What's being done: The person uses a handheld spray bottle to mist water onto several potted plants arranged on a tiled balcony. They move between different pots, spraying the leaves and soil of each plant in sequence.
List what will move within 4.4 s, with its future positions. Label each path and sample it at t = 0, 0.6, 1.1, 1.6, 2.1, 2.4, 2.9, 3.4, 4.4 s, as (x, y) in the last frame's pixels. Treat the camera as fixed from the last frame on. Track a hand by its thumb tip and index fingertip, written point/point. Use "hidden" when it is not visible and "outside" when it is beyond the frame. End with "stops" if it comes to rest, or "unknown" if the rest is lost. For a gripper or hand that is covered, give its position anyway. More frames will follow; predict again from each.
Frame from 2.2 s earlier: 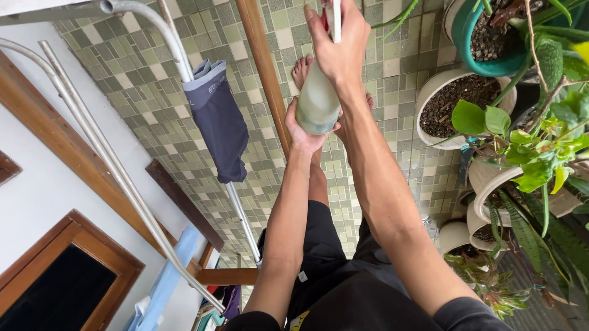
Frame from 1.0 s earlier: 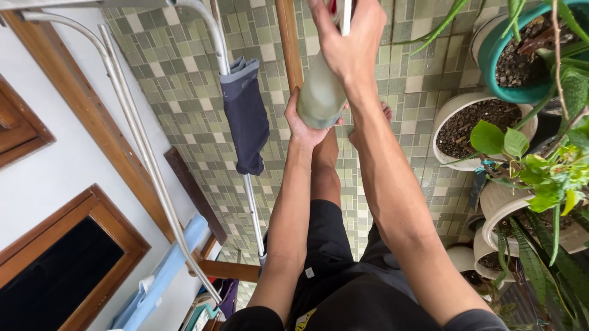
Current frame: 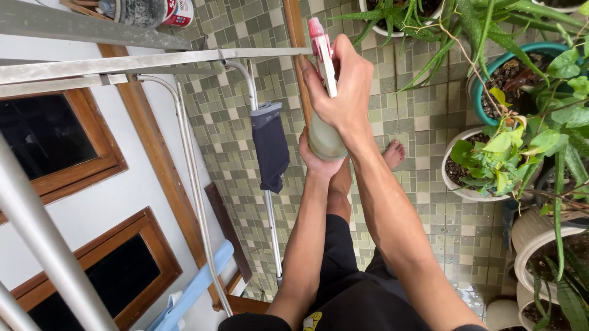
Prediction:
translucent spray bottle with pink and white trigger head: (326, 118) (324, 123) (314, 137) (336, 130) (374, 136) (385, 149) (389, 140) (380, 135) (348, 112)
left hand: (308, 125)/(328, 121) (300, 128)/(322, 113) (299, 131)/(322, 110) (311, 133)/(334, 115) (355, 143)/(363, 122) (361, 155)/(383, 159) (361, 146)/(379, 151) (353, 142)/(369, 146) (330, 122)/(356, 125)
right hand: (302, 56)/(334, 72) (297, 72)/(333, 90) (259, 109)/(312, 113) (301, 82)/(341, 86) (372, 82)/(380, 90) (395, 102)/(400, 110) (395, 88)/(407, 91) (390, 83)/(400, 89) (340, 49)/(352, 55)

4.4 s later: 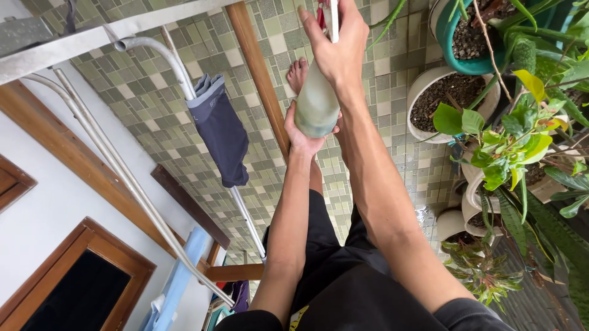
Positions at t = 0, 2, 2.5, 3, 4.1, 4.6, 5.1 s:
translucent spray bottle with pink and white trigger head: (319, 90) outside outside outside outside outside outside
left hand: (296, 100)/(326, 97) outside outside outside outside (508, 4)/outside (435, 71)/outside

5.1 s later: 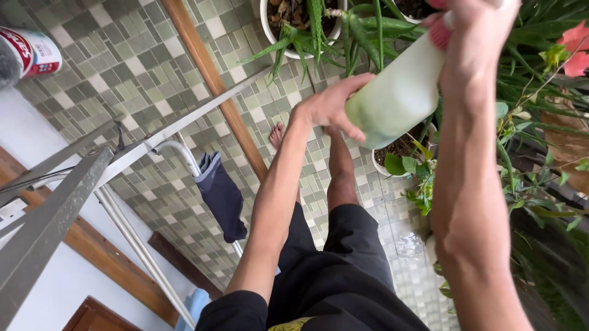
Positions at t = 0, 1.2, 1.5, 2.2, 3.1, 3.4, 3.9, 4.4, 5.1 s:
translucent spray bottle with pink and white trigger head: (407, 83) (445, 137) (458, 117) outside (484, 114) (391, 162) (396, 192) (359, 185) (370, 250)
left hand: (364, 139)/(387, 85) (385, 173)/(405, 132) (397, 156)/(419, 117) (510, 93)/(547, 32) (407, 152)/(418, 104) (331, 175)/(347, 154) (342, 209)/(358, 184) (319, 219)/(330, 184) (322, 259)/(335, 219)

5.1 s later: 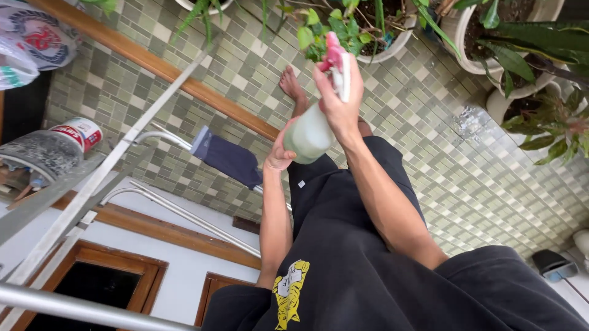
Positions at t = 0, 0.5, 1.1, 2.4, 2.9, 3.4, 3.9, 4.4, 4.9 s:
translucent spray bottle with pink and white trigger head: (318, 122) (399, 126) (431, 122) (354, 130) (326, 106) (312, 118) (321, 124) (375, 134) (415, 141)
left hand: (295, 154)/(303, 119) (380, 156)/(379, 129) (406, 149)/(402, 122) (351, 155)/(344, 133) (317, 132)/(316, 113) (311, 144)/(310, 123) (318, 149)/(316, 128) (360, 156)/(360, 139) (400, 162)/(395, 143)
right hand: (316, 68)/(325, 65) (407, 75)/(417, 86) (456, 78)/(455, 79) (341, 102)/(344, 96) (313, 74)/(321, 60) (291, 86)/(300, 84) (300, 93)/(310, 94) (376, 99)/(380, 101) (421, 110)/(425, 103)

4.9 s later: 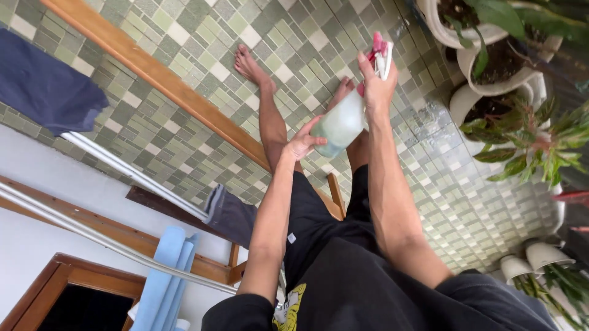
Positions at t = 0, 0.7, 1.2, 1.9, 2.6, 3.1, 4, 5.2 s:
translucent spray bottle with pink and white trigger head: (350, 112) (406, 137) (434, 160) (436, 160) (434, 151) (453, 152) (440, 95) outside
left hand: (327, 141)/(330, 116) (374, 160)/(374, 132) (393, 179)/(396, 140) (397, 180)/(401, 144) (397, 172)/(398, 139) (410, 175)/(414, 136) (397, 119)/(390, 89) outside
right hand: (361, 55)/(370, 48) (445, 87)/(456, 76) (486, 120)/(490, 116) (495, 114)/(507, 102) (482, 105)/(484, 113) (513, 110)/(515, 113) (414, 148)/(454, 77) outside

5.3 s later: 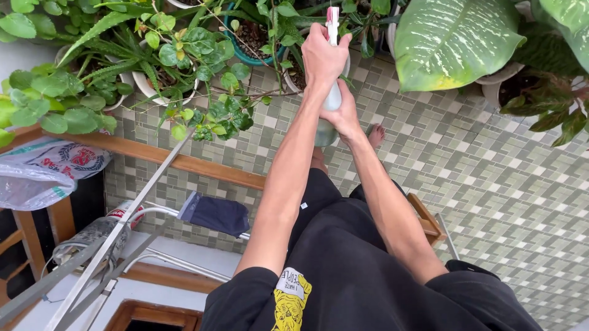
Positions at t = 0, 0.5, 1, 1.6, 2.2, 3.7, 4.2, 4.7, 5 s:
translucent spray bottle with pink and white trigger head: (329, 97) (334, 104) (333, 99) (335, 86) (333, 95) (278, 117) (250, 116) (327, 145) (391, 173)
left hand: (350, 36)/(330, 39) (359, 43)/(333, 43) (355, 37)/(326, 33) (359, 12)/(330, 21) (353, 27)/(325, 33) (279, 51)/(265, 65) (252, 51)/(235, 62) (355, 115)/(343, 110) (427, 151)/(418, 142)
right hand: (311, 107)/(325, 82) (319, 114)/(328, 90) (320, 115)/(328, 85) (321, 103)/(328, 66) (321, 112)/(324, 76) (269, 138)/(273, 103) (241, 136)/(244, 106) (306, 158)/(326, 128) (367, 179)/(390, 155)

